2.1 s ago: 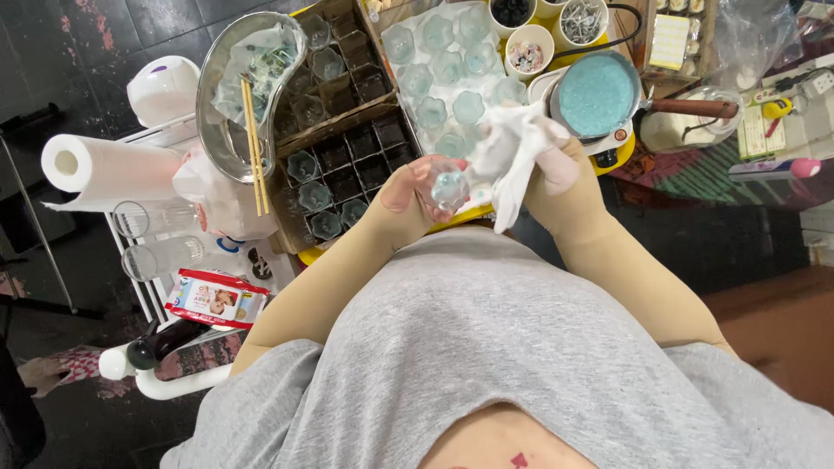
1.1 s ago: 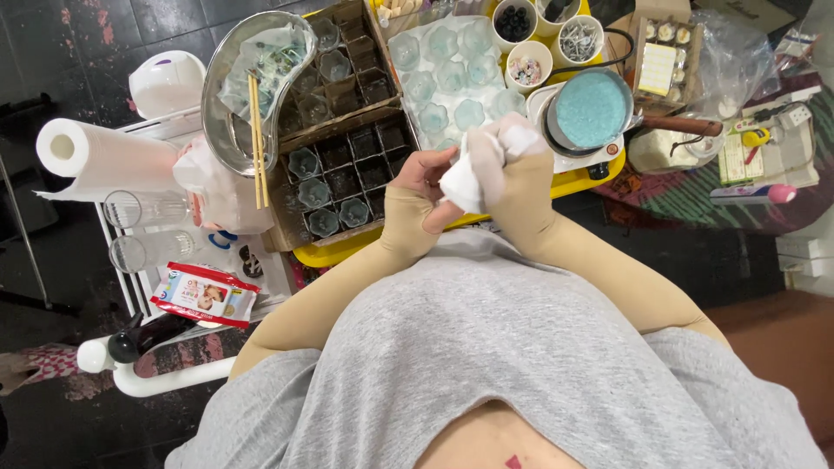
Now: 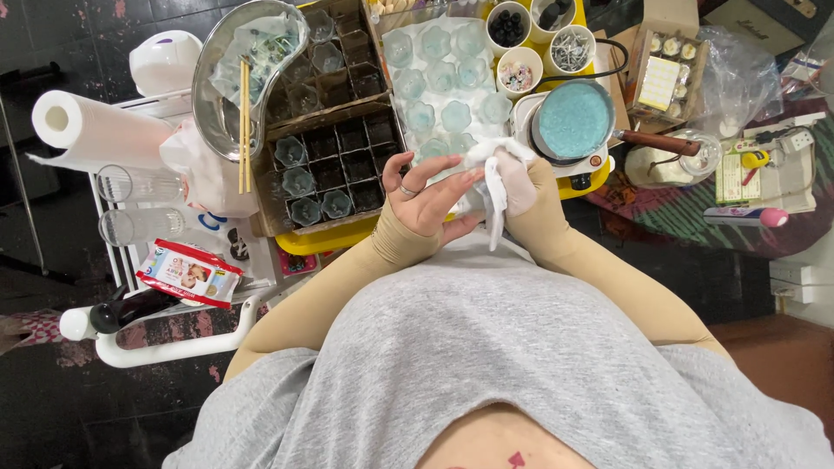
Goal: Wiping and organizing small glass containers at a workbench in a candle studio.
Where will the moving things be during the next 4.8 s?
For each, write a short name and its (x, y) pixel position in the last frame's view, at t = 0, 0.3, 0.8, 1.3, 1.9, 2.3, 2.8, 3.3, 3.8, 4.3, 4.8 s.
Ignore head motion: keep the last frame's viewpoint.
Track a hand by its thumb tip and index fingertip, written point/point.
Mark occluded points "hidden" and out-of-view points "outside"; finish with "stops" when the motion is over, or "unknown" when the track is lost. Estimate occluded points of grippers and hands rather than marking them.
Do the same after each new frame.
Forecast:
white wiping tissue: (495, 176) (504, 189) (504, 198) (500, 181) (599, 215) (597, 223) (564, 214) (495, 203) (483, 207) (498, 205) (526, 237)
small faceted glass cup: (474, 194) (480, 189) (473, 195) (473, 198) (480, 170) (487, 150) (486, 153) (486, 153) (486, 153) (486, 153) hidden
small faceted glass cup: (336, 203) (336, 203) (336, 203) (336, 203) (336, 203) (336, 203) (336, 203) (336, 203) (310, 213) (324, 197) (480, 157)
left hand: (476, 212)/(474, 175) (472, 203)/(473, 186) (479, 215)/(471, 174) (487, 230)/(441, 149) (484, 196)/(492, 130) (485, 173)/(497, 111) (416, 191)/(398, 162) (338, 223)/(304, 208) (341, 223)/(311, 215) (327, 194)/(345, 180) (461, 137)/(477, 146)
right hand: (498, 163)/(485, 175) (505, 155)/(481, 158) (496, 185)/(479, 163) (488, 161)/(480, 134) (629, 182)/(614, 156) (628, 189)/(610, 162) (593, 175)/(567, 155) (504, 162)/(477, 151) (477, 181)/(466, 169) (505, 168)/(480, 157) (515, 225)/(535, 154)

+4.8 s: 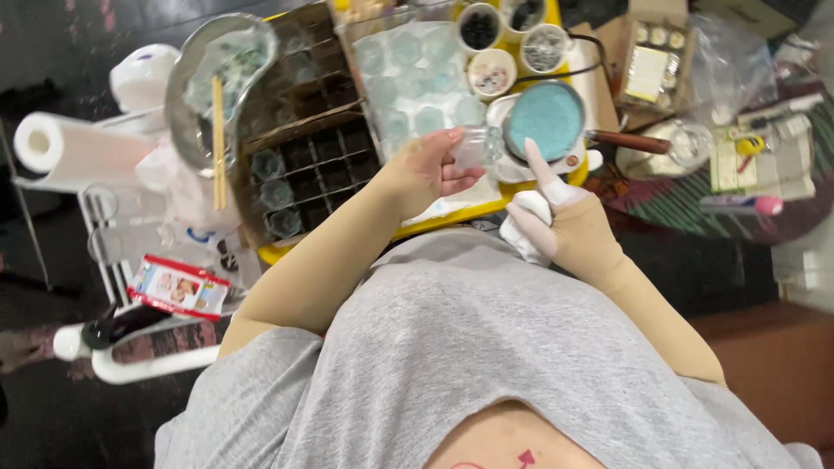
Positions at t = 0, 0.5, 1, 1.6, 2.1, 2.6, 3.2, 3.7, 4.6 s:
white wiping tissue: (526, 224) (538, 207) (539, 202) (530, 206) (555, 212) (552, 207) (563, 206) (581, 221) (575, 214)
small faceted glass cup: (477, 147) (524, 145) (517, 138) (494, 129) (511, 134) (515, 145) (509, 141) (495, 142) (524, 154)
left hand: (457, 130)/(473, 138) (513, 124)/(513, 143) (503, 114)/(502, 130) (483, 105)/(502, 133) (501, 107)/(508, 127) (507, 116)/(508, 140) (499, 113)/(505, 138) (490, 112)/(502, 134) (516, 180)/(525, 135)
right hand: (515, 213)/(530, 141) (515, 198)/(560, 125) (518, 193)/(557, 124) (515, 202)/(548, 148) (552, 190)/(550, 156) (543, 189)/(544, 152) (558, 182)/(555, 146) (590, 185)/(562, 166) (586, 193)/(562, 148)

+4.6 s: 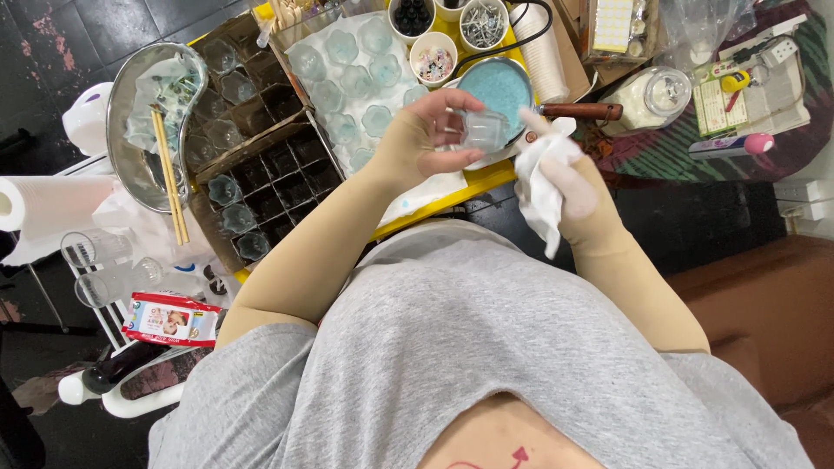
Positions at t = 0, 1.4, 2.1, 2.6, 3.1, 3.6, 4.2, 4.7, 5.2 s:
white wiping tissue: (542, 186) (441, 144) (434, 179) (456, 155) (428, 178) (449, 149) (430, 176) (457, 144) (437, 168)
small faceted glass cup: (480, 132) (386, 178) (411, 173) (415, 168) (403, 167) (393, 159) (401, 167) (397, 169) (407, 169)
left hand: (477, 160)/(478, 111) (396, 201)/(371, 178) (387, 159)/(419, 153) (387, 157)/(421, 152) (386, 160)/(404, 144) (367, 156)/(390, 138) (382, 160)/(400, 145) (368, 158)/(406, 150) (398, 175)/(398, 150)
right hand: (548, 162)/(522, 118) (453, 126)/(435, 128) (441, 172)/(420, 154) (456, 131)/(435, 128) (426, 165)/(415, 127) (465, 124)/(438, 113) (428, 168)/(419, 137) (464, 137)/(449, 111) (432, 153)/(433, 135)

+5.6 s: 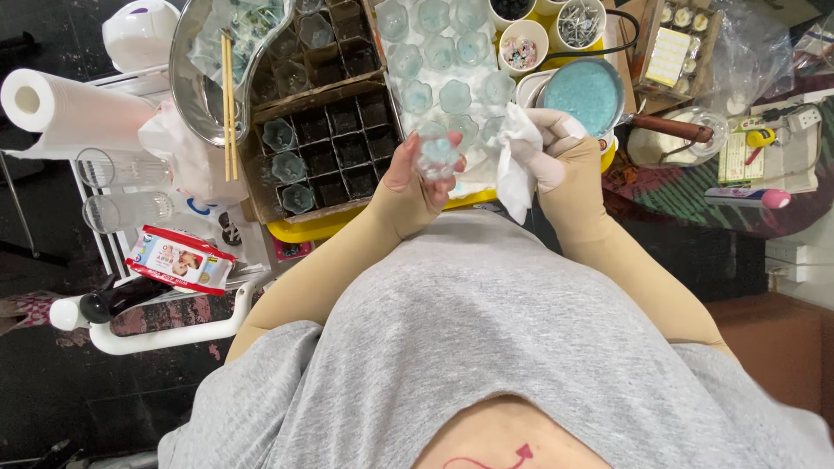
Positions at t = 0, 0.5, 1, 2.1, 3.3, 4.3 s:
white wiping tissue: (516, 162) (494, 171) (475, 166) (497, 174) (493, 135) (508, 150)
small faceted glass cup: (438, 155) (452, 161) (456, 172) (471, 168) (470, 147) (479, 151)
left hand: (412, 130)/(455, 138) (433, 131)/(464, 143) (448, 144)/(460, 150) (466, 146)/(472, 148) (470, 167)/(465, 141) (478, 184)/(474, 124)
right hand: (516, 144)/(518, 121) (493, 160)/(489, 149) (483, 159)/(466, 151) (497, 156)/(483, 141) (500, 105)/(483, 114) (532, 117)/(489, 112)

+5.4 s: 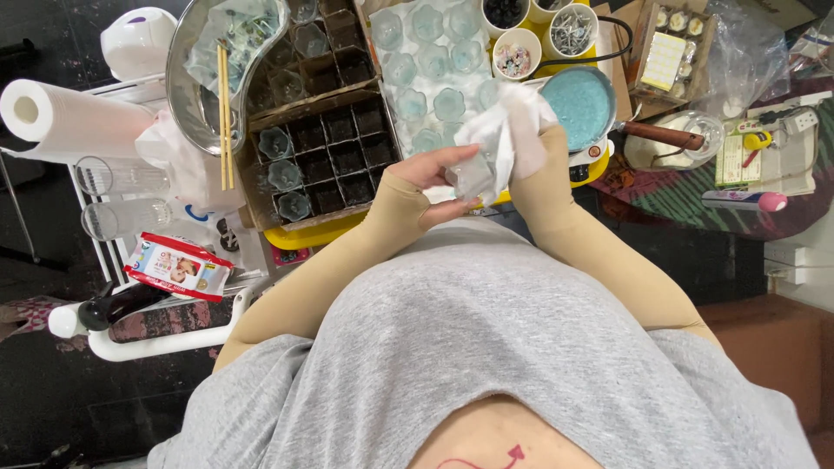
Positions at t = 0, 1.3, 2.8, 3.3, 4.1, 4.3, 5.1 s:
white wiping tissue: (502, 133) (496, 154) (620, 179) (607, 187) (505, 157) (496, 163) (499, 167)
small faceted glass cup: (470, 175) (472, 178) (489, 178) (433, 187) (408, 191) stops
small faceted glass cup: (284, 175) (284, 175) (284, 175) (284, 175) (265, 182) (268, 178) (251, 171)
left hand: (473, 207)/(476, 149) (481, 203)/(460, 133) (486, 198)/(507, 128) (432, 207)/(444, 152) (296, 189)/(252, 160) (302, 187)/(250, 149) (285, 177)/(224, 143)
right hand: (515, 106)/(485, 109) (501, 143)/(485, 132) (677, 147)/(648, 124) (666, 153)/(633, 117) (533, 114)/(493, 104) (524, 121)/(488, 113) (527, 127)/(491, 120)

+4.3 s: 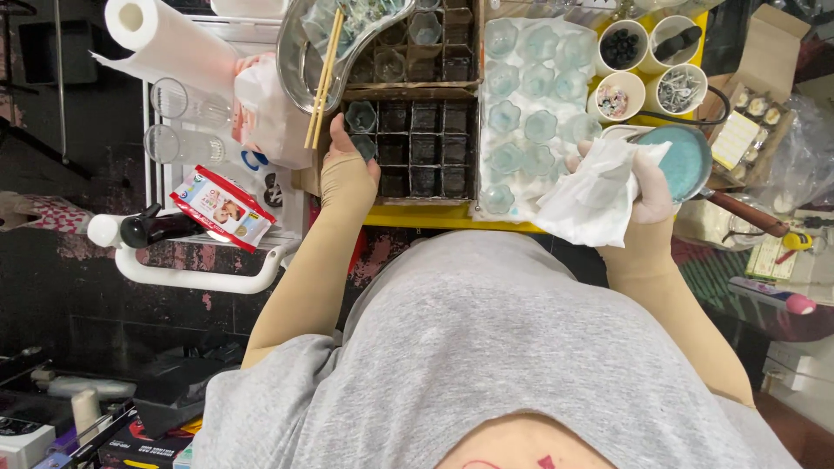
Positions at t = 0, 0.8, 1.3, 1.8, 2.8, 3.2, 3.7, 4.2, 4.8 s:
white wiping tissue: (594, 193) (594, 197) (591, 212) (614, 254) (617, 240) (615, 235) (612, 237) (610, 242) (630, 238)
small faceted glass cup: (361, 147) (377, 139) (473, 157) (600, 169) (641, 170) (637, 176) (628, 162) (620, 151) (627, 169)
left hand: (370, 164)/(335, 114) (375, 150)/(329, 102) (446, 147)/(472, 125) (572, 178)/(585, 145) (613, 189)/(626, 153) (606, 199)/(629, 168) (600, 152)/(609, 132) (594, 125)/(595, 133) (611, 139)/(606, 153)
right hand: (641, 160)/(599, 142) (636, 167)/(599, 151) (623, 179)/(589, 180) (614, 236)/(626, 191) (610, 218)/(676, 163) (602, 221)/(659, 163) (599, 218)/(656, 167) (597, 233)/(645, 186) (612, 223)/(647, 168)

